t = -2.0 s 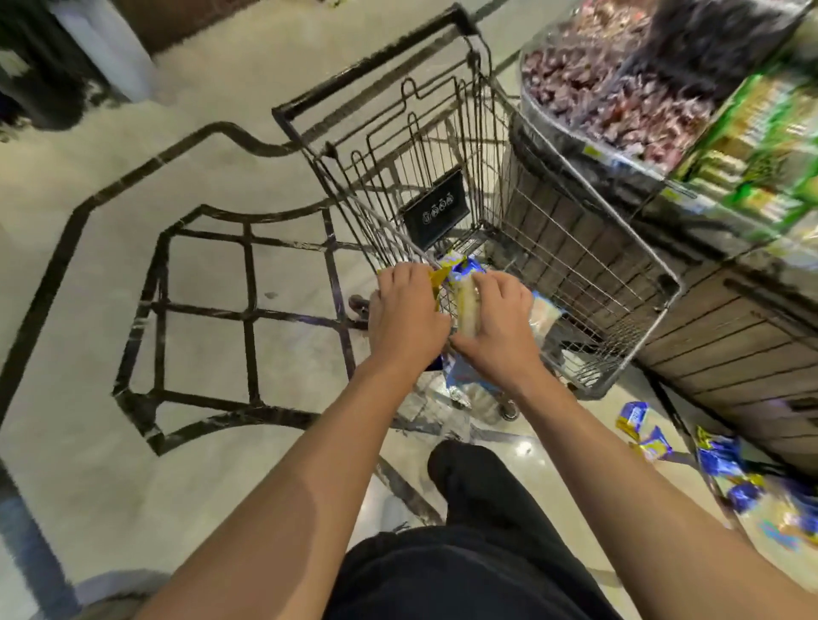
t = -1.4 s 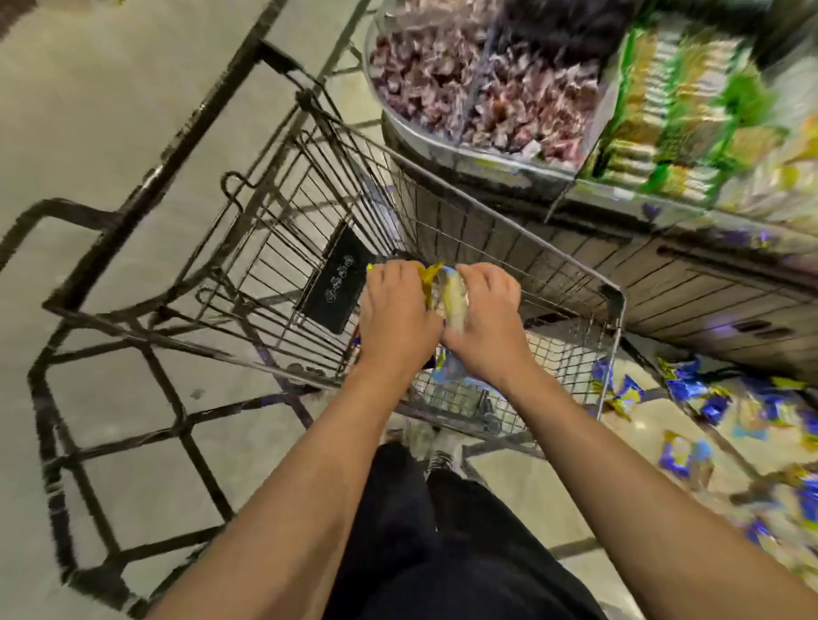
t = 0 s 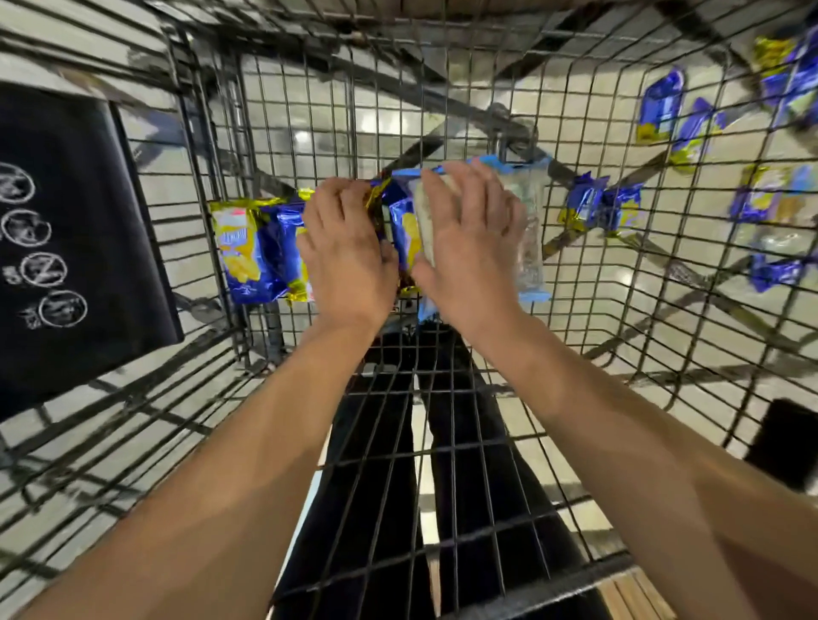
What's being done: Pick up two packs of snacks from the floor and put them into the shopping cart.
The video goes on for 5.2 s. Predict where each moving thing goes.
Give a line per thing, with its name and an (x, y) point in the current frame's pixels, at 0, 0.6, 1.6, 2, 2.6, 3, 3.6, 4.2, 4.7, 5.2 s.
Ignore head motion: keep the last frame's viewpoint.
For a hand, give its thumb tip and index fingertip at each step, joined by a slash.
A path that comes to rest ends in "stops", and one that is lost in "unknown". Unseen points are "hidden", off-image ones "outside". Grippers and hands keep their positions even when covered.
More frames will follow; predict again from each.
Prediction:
blue and gold snack pack: (371, 230) (358, 245) (358, 245) (358, 245) hidden hidden hidden hidden hidden hidden
clear pastry pack with light blue edges: (492, 233) (511, 230) stops
left hand: (378, 246)/(357, 192) (382, 258)/(351, 195) outside outside outside outside outside outside outside outside
right hand: (419, 260)/(434, 172) (413, 258)/(431, 160) outside outside outside outside outside outside outside outside

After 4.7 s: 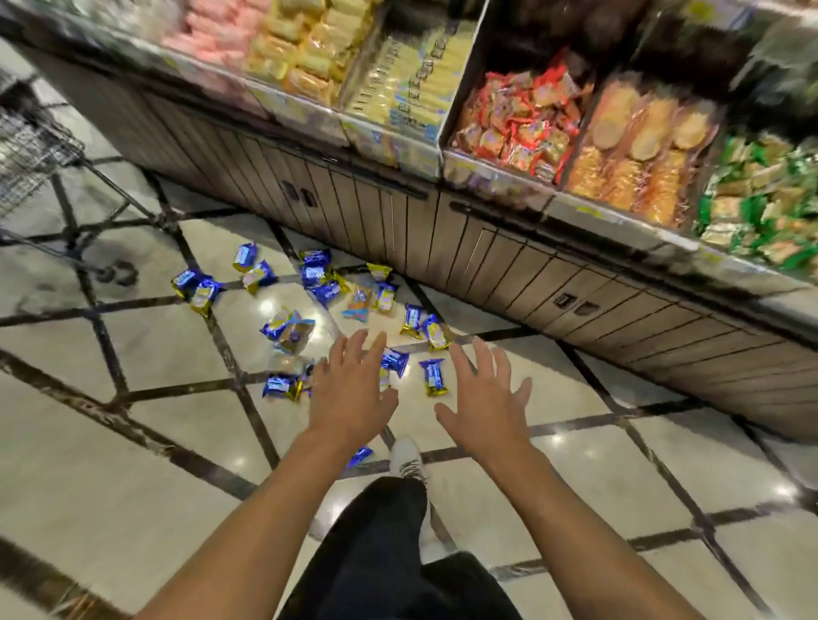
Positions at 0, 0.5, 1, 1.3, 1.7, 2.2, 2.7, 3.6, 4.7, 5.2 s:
blue and gold snack pack: (433, 376) (433, 376) (433, 376) (433, 376) (433, 376) (423, 362) (417, 333) outside outside outside
blue and gold snack pack: (436, 334) (436, 334) (436, 334) (436, 334) (436, 334) (426, 329) (434, 321) (218, 575) outside outside
left hand: (392, 385)/(378, 329) (442, 332)/(413, 288) (456, 348)/(435, 323) (452, 364)/(436, 341) (443, 373)/(432, 355) (432, 371)/(422, 356) (427, 342)/(411, 324) outside outside outside
right hand: (438, 399)/(456, 338) (466, 331)/(465, 276) (464, 334)/(452, 305) (444, 350)/(433, 325) (427, 343)/(421, 321) (429, 346)/(420, 327) (440, 329)/(425, 309) (240, 588)/(173, 550) outside outside

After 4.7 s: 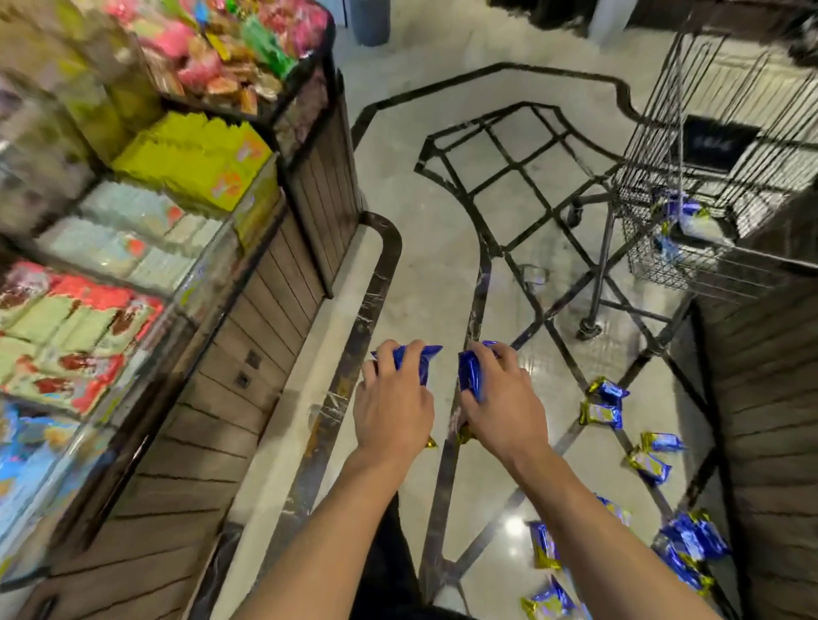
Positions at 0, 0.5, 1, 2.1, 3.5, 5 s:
blue and gold snack pack: (412, 363) (469, 141) (561, 51) (802, 90) (730, 255) (707, 263)
blue and gold snack pack: (470, 376) (513, 180) (586, 91) (792, 145) (717, 277) (704, 277)
left hand: (423, 384)/(417, 337) (474, 184)/(479, 149) (553, 91)/(562, 64) (775, 118)/(801, 109) (727, 255)/(740, 258) (687, 292)/(759, 315)
right hand: (463, 390)/(474, 339) (505, 201)/(524, 171) (577, 105)/(596, 86) (775, 142)/(812, 143) (715, 262)/(728, 274) (659, 307)/(704, 346)

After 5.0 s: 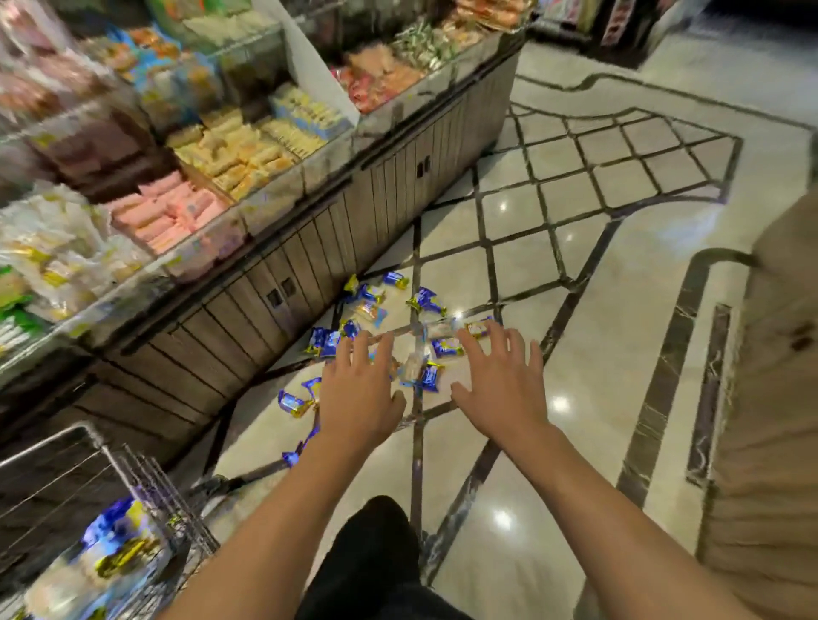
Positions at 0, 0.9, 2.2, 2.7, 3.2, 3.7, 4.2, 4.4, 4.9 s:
left hand: (402, 389)/(386, 332) (532, 228)/(515, 196) (495, 131)/(469, 119) (492, 127)/(468, 125) (460, 151)/(438, 156) (437, 214)/(421, 223) (436, 289)/(420, 297) (431, 299)/(416, 305) (427, 303)/(417, 308)
right hand: (451, 380)/(463, 323) (578, 226)/(581, 193) (510, 117)/(491, 99) (489, 101)/(464, 91) (454, 135)/(429, 132) (431, 212)/(410, 216) (428, 289)/(412, 296) (428, 298)/(412, 306) (422, 302)/(412, 309)

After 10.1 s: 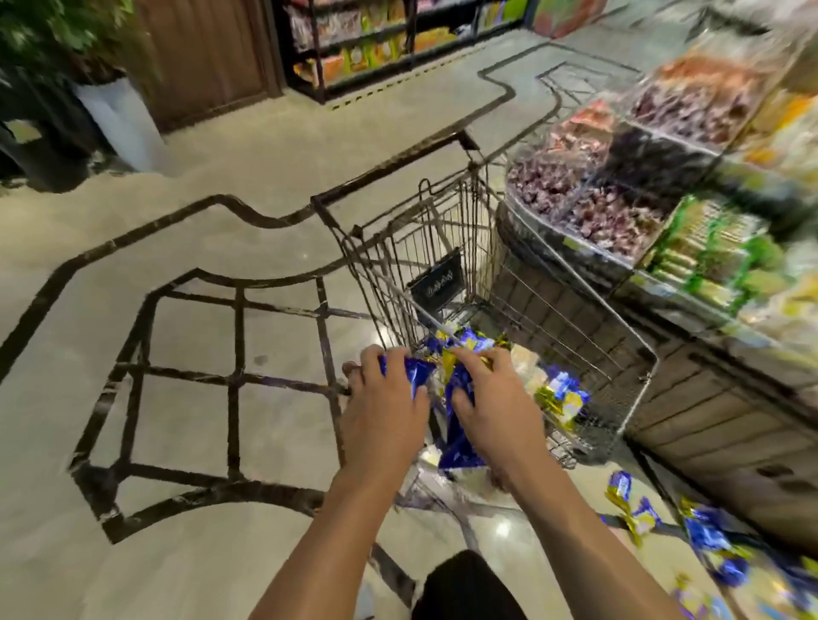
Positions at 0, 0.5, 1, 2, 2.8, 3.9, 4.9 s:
blue and gold snack pack: (409, 375) (498, 271) (500, 257) (471, 331) hidden hidden hidden
blue and gold snack pack: (458, 412) (529, 308) (527, 284) (492, 350) (494, 353) (494, 353) hidden
left hand: (425, 380)/(406, 347) (505, 276)/(498, 253) (504, 262)/(500, 245) (475, 338)/(474, 323) (515, 269)/(520, 253) outside unknown
right hand: (455, 386)/(457, 345) (532, 292)/(538, 267) (532, 269)/(541, 252) (491, 341)/(505, 326) (526, 280)/(542, 269) outside unknown

